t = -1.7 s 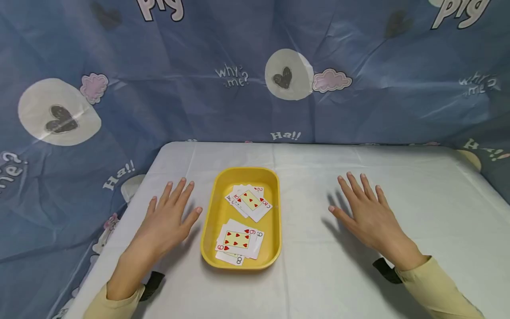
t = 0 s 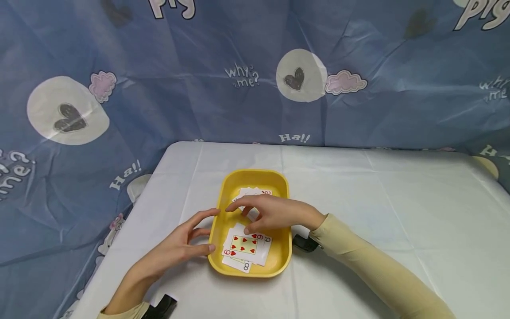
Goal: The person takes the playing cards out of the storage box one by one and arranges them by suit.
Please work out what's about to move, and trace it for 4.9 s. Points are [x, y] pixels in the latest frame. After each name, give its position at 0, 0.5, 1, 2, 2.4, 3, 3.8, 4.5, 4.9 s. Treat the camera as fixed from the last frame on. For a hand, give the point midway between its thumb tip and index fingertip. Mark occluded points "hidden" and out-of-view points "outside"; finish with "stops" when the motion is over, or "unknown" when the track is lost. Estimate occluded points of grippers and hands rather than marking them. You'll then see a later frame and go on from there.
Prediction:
six of hearts playing card: [244, 245] [243, 249] [242, 248] [237, 220] [245, 199] [289, 174] [310, 192] stops
right hand: [231, 222] [235, 237] [235, 243] [233, 207] [243, 185] [290, 164] [310, 185] [275, 180] [242, 203]

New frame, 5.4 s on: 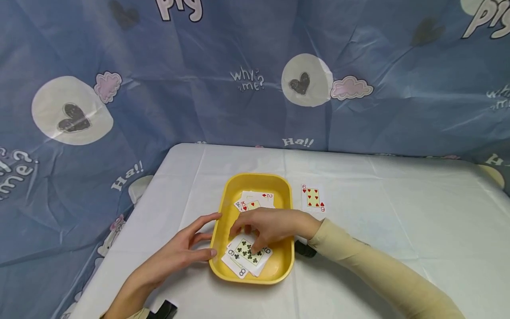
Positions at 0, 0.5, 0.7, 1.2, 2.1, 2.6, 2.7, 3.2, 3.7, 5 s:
nine of clubs playing card: [249, 253] [247, 253] [246, 243] [247, 214] [325, 184] [344, 197] [346, 198] [349, 202] stops
right hand: [237, 245] [237, 247] [235, 236] [240, 199] [325, 173] [342, 187] [343, 190] [336, 186] [286, 195] [238, 240]

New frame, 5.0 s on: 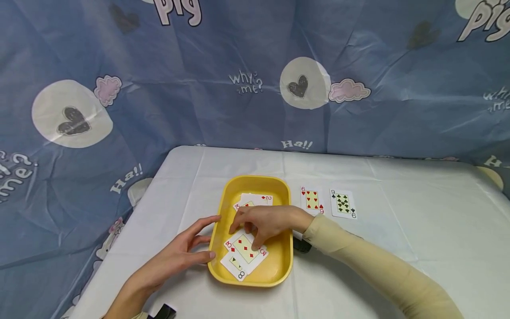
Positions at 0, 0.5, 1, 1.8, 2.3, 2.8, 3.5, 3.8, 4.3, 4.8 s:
three of diamonds playing card: [245, 249] [246, 251] [246, 229] [259, 218] [290, 208] [341, 200] [378, 207] stops
right hand: [237, 242] [236, 244] [235, 215] [249, 204] [285, 192] [335, 186] [370, 193] [370, 194] [362, 187] [317, 196]

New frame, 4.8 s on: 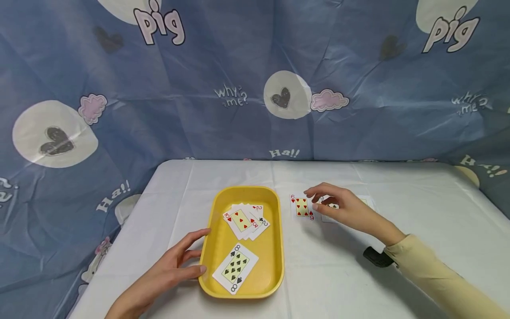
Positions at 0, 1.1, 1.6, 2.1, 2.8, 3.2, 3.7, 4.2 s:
eight of spades playing card: [236, 268] [236, 268] [236, 267] [239, 270] [238, 267] [236, 264] [244, 263] [238, 232]
right hand: [305, 202] [225, 243] [223, 263] [226, 266] [224, 264] [224, 267] [225, 263] [225, 220]

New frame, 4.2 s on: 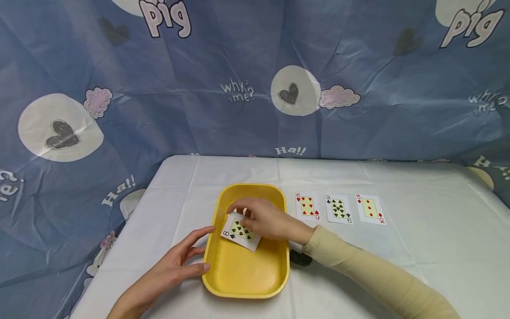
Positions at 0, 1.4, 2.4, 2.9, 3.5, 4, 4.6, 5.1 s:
eight of spades playing card: [242, 230] [335, 180] [402, 209] stops
right hand: [229, 218] [338, 171] [397, 198] [394, 192] [344, 185] [277, 200] [236, 208] [235, 220]

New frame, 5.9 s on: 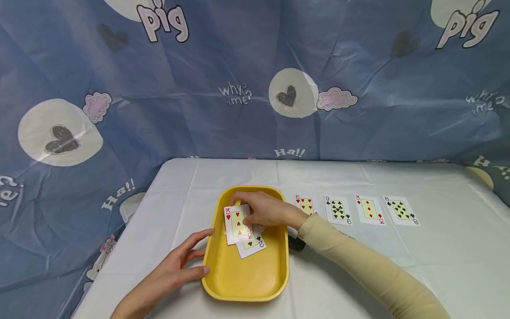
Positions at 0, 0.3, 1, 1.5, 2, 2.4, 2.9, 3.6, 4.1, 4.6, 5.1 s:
three of hearts playing card: [238, 224] [238, 209] [259, 179] [302, 200] [315, 240] [315, 246] [313, 247] hidden hidden hidden hidden
two of clubs playing card: [250, 242] [250, 242] [250, 242] [250, 242] [250, 242] [250, 242] [250, 242] [250, 242] [247, 237] [239, 238] [238, 236]
right hand: [231, 215] [231, 197] [262, 172] [303, 192] [313, 228] [312, 237] [297, 213] [244, 223] [237, 227] [232, 230] [234, 226]

